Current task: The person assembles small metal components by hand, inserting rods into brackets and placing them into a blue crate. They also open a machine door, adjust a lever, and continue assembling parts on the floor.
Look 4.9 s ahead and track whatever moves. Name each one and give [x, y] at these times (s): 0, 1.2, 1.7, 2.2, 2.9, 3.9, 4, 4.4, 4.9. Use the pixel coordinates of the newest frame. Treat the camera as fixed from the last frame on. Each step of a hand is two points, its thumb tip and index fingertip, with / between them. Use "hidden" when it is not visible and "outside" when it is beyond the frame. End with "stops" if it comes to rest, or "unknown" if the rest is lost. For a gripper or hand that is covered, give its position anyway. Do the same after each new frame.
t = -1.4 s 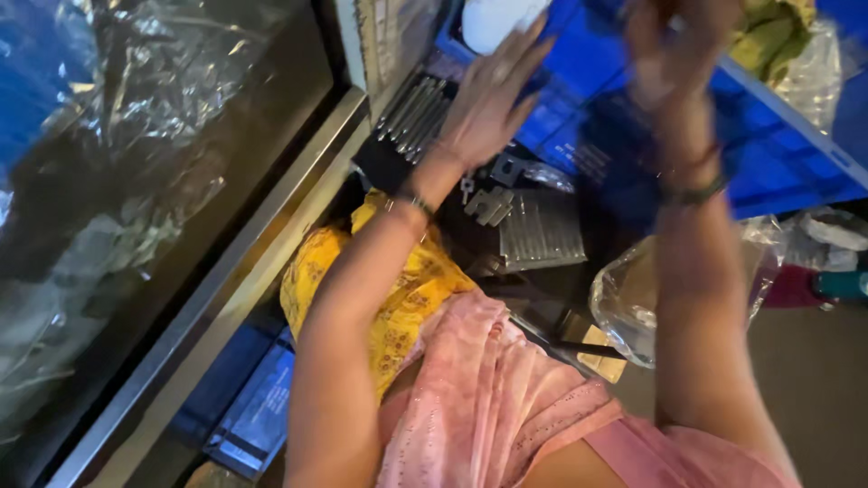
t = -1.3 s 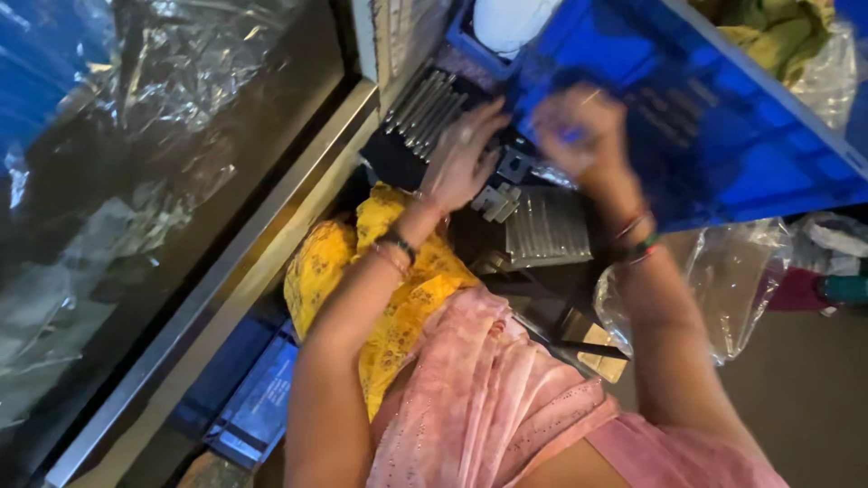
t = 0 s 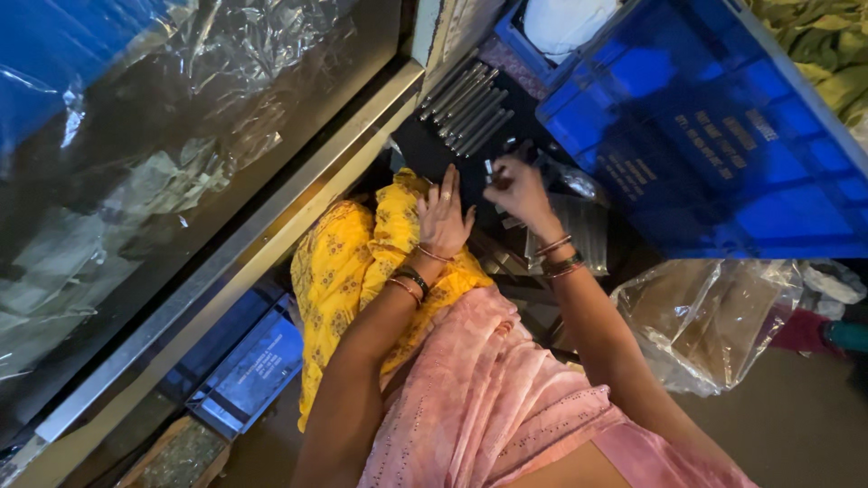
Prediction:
steel rod: hidden [502, 143] [472, 218] [547, 181] [478, 180] [483, 175] [483, 175] [485, 173] [470, 179]
small square metal tool with two handles: [490, 172] [460, 195] [460, 201] [461, 191] [465, 187] [451, 168] [451, 171] [465, 179] [454, 176]
left hand: [474, 210]/[453, 170] [461, 207]/[443, 194] [477, 231]/[452, 214] [421, 175]/[392, 179] [445, 185]/[457, 199] [448, 186]/[460, 199] [448, 186]/[459, 200] [448, 187]/[461, 199] [443, 186]/[449, 178]
right hand: [483, 188]/[490, 166] [523, 133]/[531, 123] [484, 221]/[477, 216] [535, 184]/[530, 179] [482, 182]/[484, 172] [464, 188]/[473, 184] [465, 187]/[472, 182] [490, 177]/[485, 166] [471, 183]/[469, 168]

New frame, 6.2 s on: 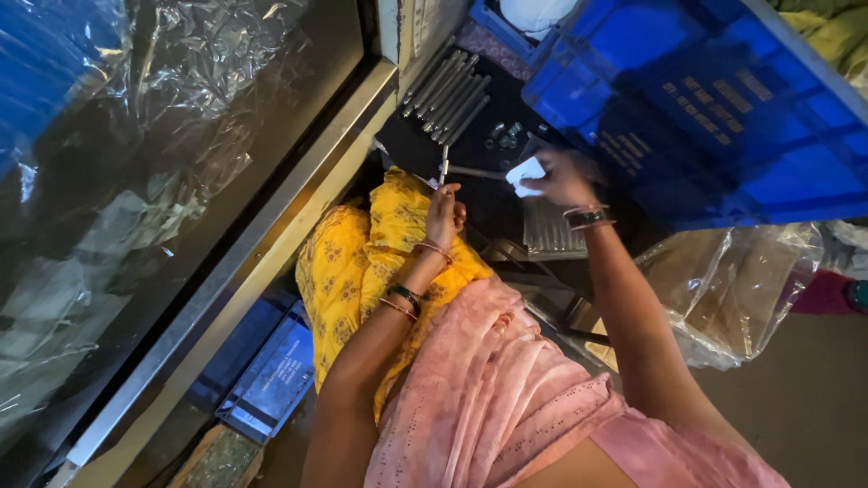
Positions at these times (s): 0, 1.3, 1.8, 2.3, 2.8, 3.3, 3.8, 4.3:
flat notched metal gauge plate: [526, 176] hidden hidden [515, 158] stops
bunch of small metal scraps: [503, 137] [492, 132] [497, 146] [466, 203] [465, 209] [456, 212] stops
left hand: [450, 186]/[461, 181] [453, 186]/[468, 189] [437, 181]/[472, 178] [443, 184]/[473, 179] [442, 182]/[475, 179] [438, 180]/[458, 178] [438, 181]/[469, 174] [431, 183]/[465, 173]
right hand: [516, 179]/[521, 161] [475, 150]/[475, 128] [494, 148]/[486, 142] [483, 208]/[469, 191] [484, 210]/[459, 198] [495, 191]/[471, 183] [513, 170]/[495, 158] [509, 137]/[499, 132]

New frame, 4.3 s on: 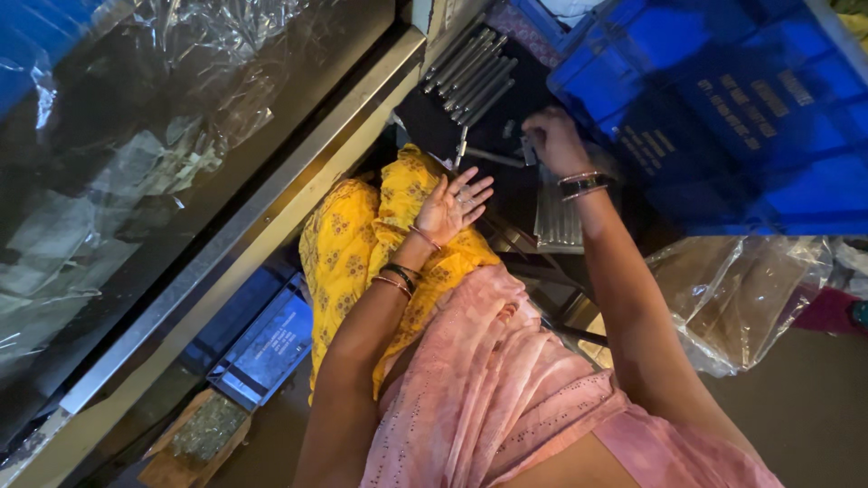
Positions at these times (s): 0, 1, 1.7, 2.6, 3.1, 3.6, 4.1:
bunch of small metal scraps: [464, 197] [465, 201] [467, 204] [465, 205] [463, 207] [464, 206] [462, 215]
left hand: [444, 170]/[479, 163] [438, 171]/[480, 168] [433, 172]/[481, 170] [431, 174]/[476, 172] [431, 176]/[479, 175] [436, 178]/[478, 177] [461, 192]/[479, 190]
right hand: [528, 130]/[519, 125] [525, 149]/[529, 139] [480, 208]/[477, 202] [545, 160]/[514, 164] [626, 135]/[572, 123] [564, 150]/[505, 151] [500, 180]/[464, 194]

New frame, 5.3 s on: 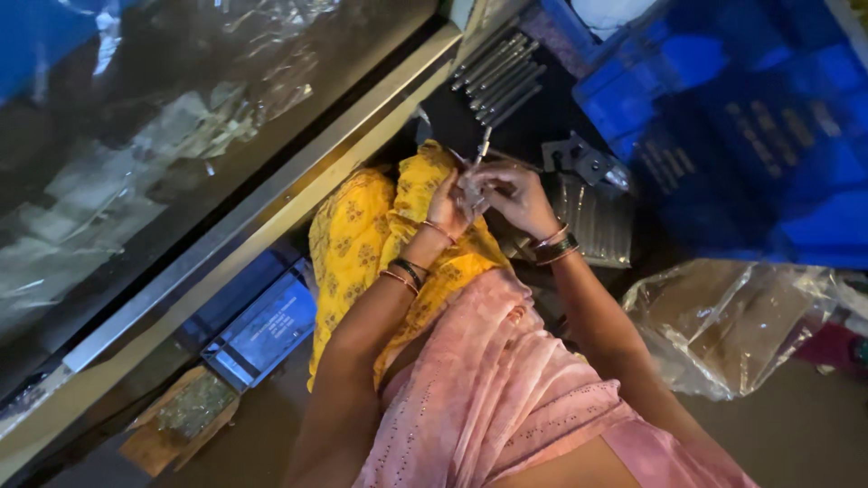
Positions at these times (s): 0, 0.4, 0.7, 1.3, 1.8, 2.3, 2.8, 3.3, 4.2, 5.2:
bunch of small metal scraps: [471, 195] [458, 173] [428, 162] [320, 232] [216, 351] [112, 471] hidden hidden hidden hidden
left hand: [454, 161]/[481, 161] [445, 154]/[457, 144] [392, 165]/[401, 136] [286, 232]/[286, 210] [273, 310]/[276, 293] outside/[95, 484] [213, 308]/[214, 296] [435, 142]/[432, 119] outside outside
right hand: [490, 189]/[479, 175] [472, 148]/[450, 149] [451, 136]/[416, 129] [300, 215]/[288, 216] [269, 311]/[273, 319] [77, 449]/[80, 441] [223, 266]/[217, 276] [458, 102]/[421, 91] unknown

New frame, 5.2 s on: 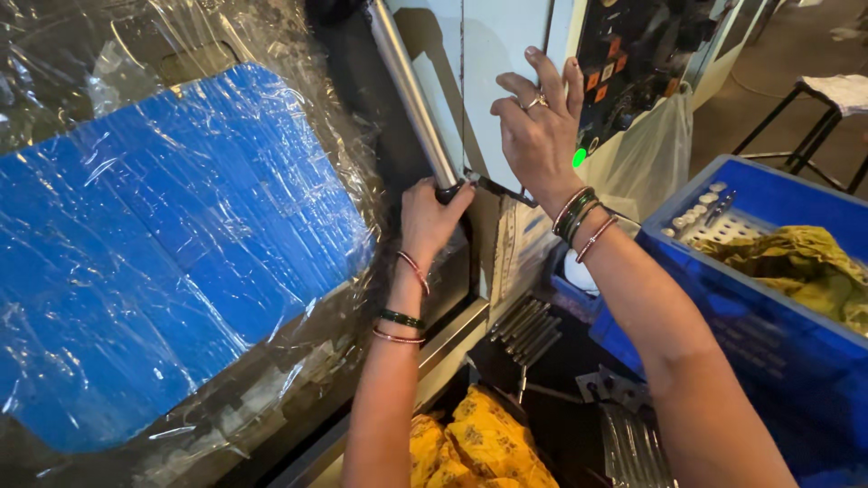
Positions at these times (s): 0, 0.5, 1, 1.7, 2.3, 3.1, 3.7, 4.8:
left hand: [471, 186]/[455, 185] [478, 187]/[457, 191] [483, 188]/[461, 185] [482, 186]/[459, 187] [476, 188]/[460, 183] [424, 229]/[415, 206] [312, 176]/[283, 129] [312, 175]/[291, 133]
right hand: [514, 110]/[501, 116] [520, 106]/[512, 121] [528, 109]/[517, 121] [524, 125]/[514, 135] [413, 129]/[390, 74] [424, 131]/[388, 105] [419, 134]/[402, 131] [424, 137]/[411, 136]

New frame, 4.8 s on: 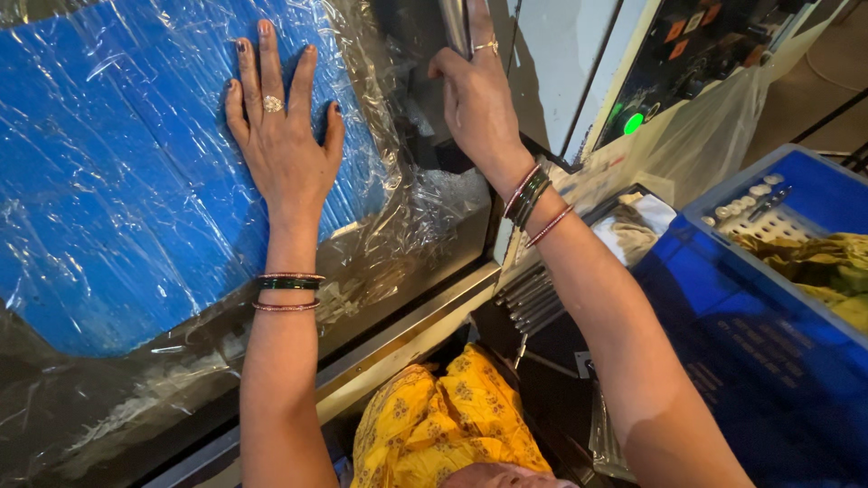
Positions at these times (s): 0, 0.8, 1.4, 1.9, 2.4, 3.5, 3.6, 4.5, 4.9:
sliding machine door with blue window: [170, 160] [171, 161] [171, 161] [171, 161] [171, 161] [171, 161] [171, 161] [198, 163] [167, 185]
left hand: [331, 104]/[313, 52] [329, 105]/[313, 54] [329, 104]/[311, 51] [327, 104]/[313, 53] [330, 103]/[315, 53] [324, 109]/[310, 55] [332, 109]/[313, 57] [506, 164]/[486, 154] [480, 184]/[465, 167]
right hand: [458, 77]/[444, 74] [457, 77]/[445, 72] [457, 77]/[443, 69] [455, 74]/[443, 70] [456, 75]/[444, 69] [453, 74]/[442, 70] [453, 74]/[441, 70] [470, 82]/[457, 69] [446, 117]/[426, 99]

